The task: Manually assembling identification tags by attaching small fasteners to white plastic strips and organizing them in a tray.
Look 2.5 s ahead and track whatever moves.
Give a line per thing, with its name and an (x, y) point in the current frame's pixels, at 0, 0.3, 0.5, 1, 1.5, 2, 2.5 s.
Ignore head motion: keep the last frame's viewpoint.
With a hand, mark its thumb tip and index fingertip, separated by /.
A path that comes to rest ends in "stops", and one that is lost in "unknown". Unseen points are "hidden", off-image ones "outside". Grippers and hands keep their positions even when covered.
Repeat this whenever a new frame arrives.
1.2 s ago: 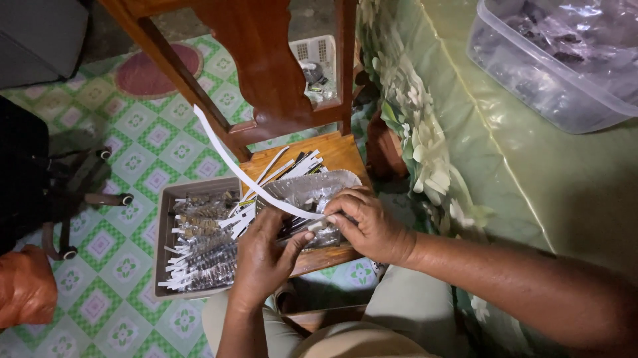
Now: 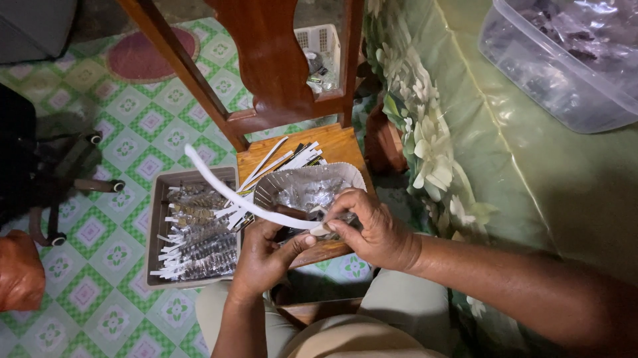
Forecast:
long white plastic strip: (239, 201) (254, 194) (262, 186) (261, 188) (255, 187) (244, 181) (244, 173)
small beige fastener: (320, 230) (315, 231) (314, 229) (310, 221) (318, 220) (319, 220) (321, 230)
left hand: (314, 236)/(312, 225) (312, 239)/(308, 222) (310, 238)/(301, 227) (309, 229)/(298, 224) (316, 228)/(303, 222) (318, 227)/(305, 218) (318, 230)/(313, 213)
right hand: (333, 222)/(332, 215) (326, 225)/(329, 215) (326, 224)/(329, 210) (327, 223)/(329, 191) (336, 218)/(336, 186) (334, 216)/(336, 187) (323, 233)/(316, 207)

